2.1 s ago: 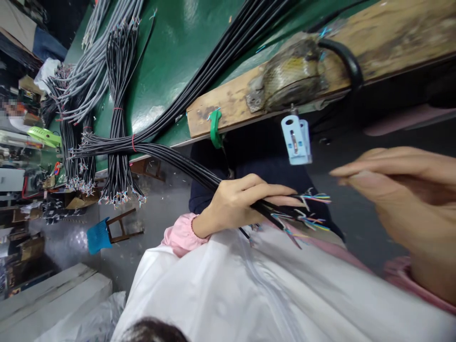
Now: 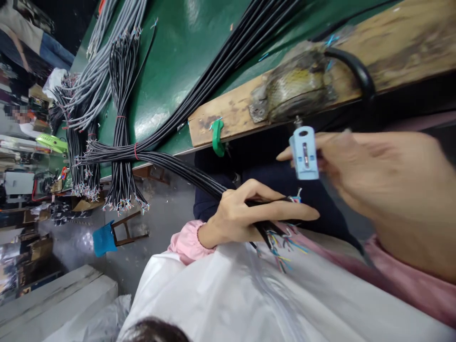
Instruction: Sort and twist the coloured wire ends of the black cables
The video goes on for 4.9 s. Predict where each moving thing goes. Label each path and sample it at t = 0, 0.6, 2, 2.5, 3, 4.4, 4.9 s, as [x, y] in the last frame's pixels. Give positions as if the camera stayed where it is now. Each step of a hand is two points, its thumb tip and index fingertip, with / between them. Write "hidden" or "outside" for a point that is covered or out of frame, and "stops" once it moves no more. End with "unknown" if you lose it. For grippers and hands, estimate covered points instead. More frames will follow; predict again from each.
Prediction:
left hand: [285, 215]/[306, 216] [298, 213]/[285, 204] [315, 227]/[286, 218] [339, 203]/[289, 199] [327, 209]/[296, 203] [283, 210]/[294, 197] [288, 220]/[296, 213]

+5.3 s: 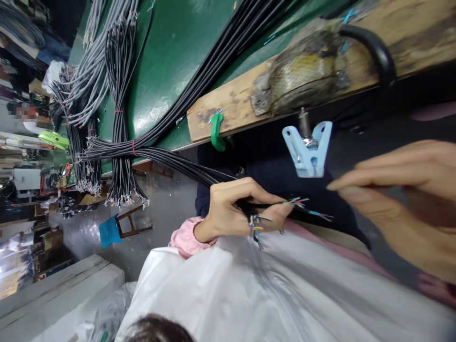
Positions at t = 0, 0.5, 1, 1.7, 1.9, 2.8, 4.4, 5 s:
left hand: [311, 219]/[279, 208] [317, 233]/[276, 214] [339, 210]/[274, 200] [305, 228]/[280, 205] [275, 211]/[268, 191] [295, 197]/[281, 191] [301, 221]/[298, 192] [284, 228]/[304, 225]

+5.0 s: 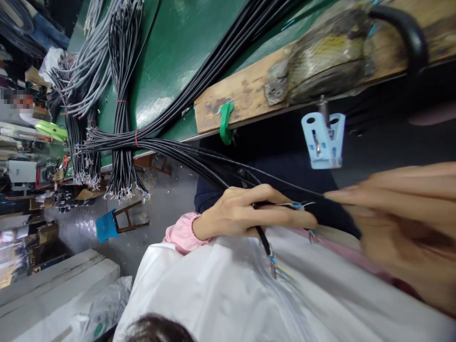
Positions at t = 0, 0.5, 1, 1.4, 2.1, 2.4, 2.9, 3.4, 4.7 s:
left hand: [289, 222]/[308, 220] [321, 213]/[293, 205] [320, 183]/[295, 183] [334, 180]/[305, 181] [307, 194]/[294, 190] [312, 204]/[297, 197] [309, 203]/[297, 210] [302, 203]/[296, 206] [283, 203]/[288, 208]
right hand: [324, 193]/[307, 206] [301, 195]/[293, 202] [326, 109]/[291, 142] [316, 118]/[295, 141] [303, 201]/[325, 199] [292, 187]/[300, 193] [308, 198]/[301, 205] [286, 195]/[310, 215] [312, 183]/[308, 191]

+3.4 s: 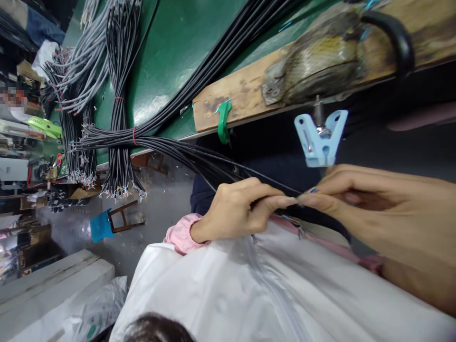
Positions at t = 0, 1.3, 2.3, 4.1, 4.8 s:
left hand: [296, 200]/[290, 204] [279, 201]/[281, 206] [318, 208]/[276, 198] [310, 203]/[294, 207] [287, 171]/[258, 200]
right hand: [283, 193]/[304, 212] [306, 181]/[302, 189] [346, 105]/[289, 149] [322, 189]/[308, 193] [284, 180]/[287, 193]

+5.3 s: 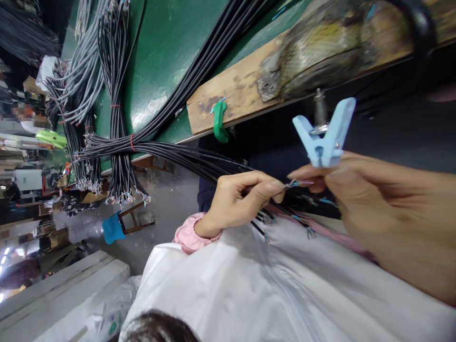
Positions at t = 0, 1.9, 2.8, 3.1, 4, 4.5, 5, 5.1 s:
left hand: [295, 181]/[273, 203] [287, 176]/[273, 194] [231, 141]/[234, 178] [221, 151]/[230, 170] [225, 144]/[225, 169] [256, 176]/[231, 170] [261, 194]/[251, 192] [273, 203]/[258, 196]
right hand: [325, 171]/[295, 188] [273, 186]/[285, 192] [323, 170]/[334, 193] [303, 179]/[323, 199] unknown

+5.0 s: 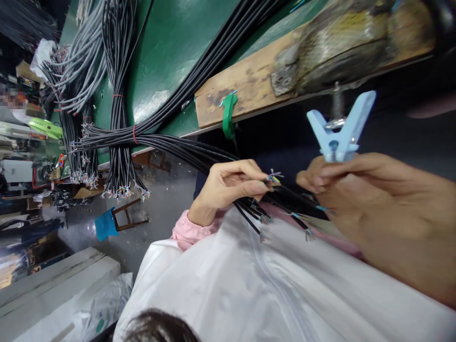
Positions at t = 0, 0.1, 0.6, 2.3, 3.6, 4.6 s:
left hand: [273, 185]/[256, 187] [286, 195]/[263, 191] [311, 188]/[285, 199] [297, 203]/[288, 221] [338, 203]/[278, 193] [361, 206]/[290, 188]
right hand: [320, 175]/[318, 181] [288, 185]/[284, 175] [302, 183]/[296, 193] [318, 193]/[294, 201] [396, 88]/[316, 136] [400, 96]/[325, 149]

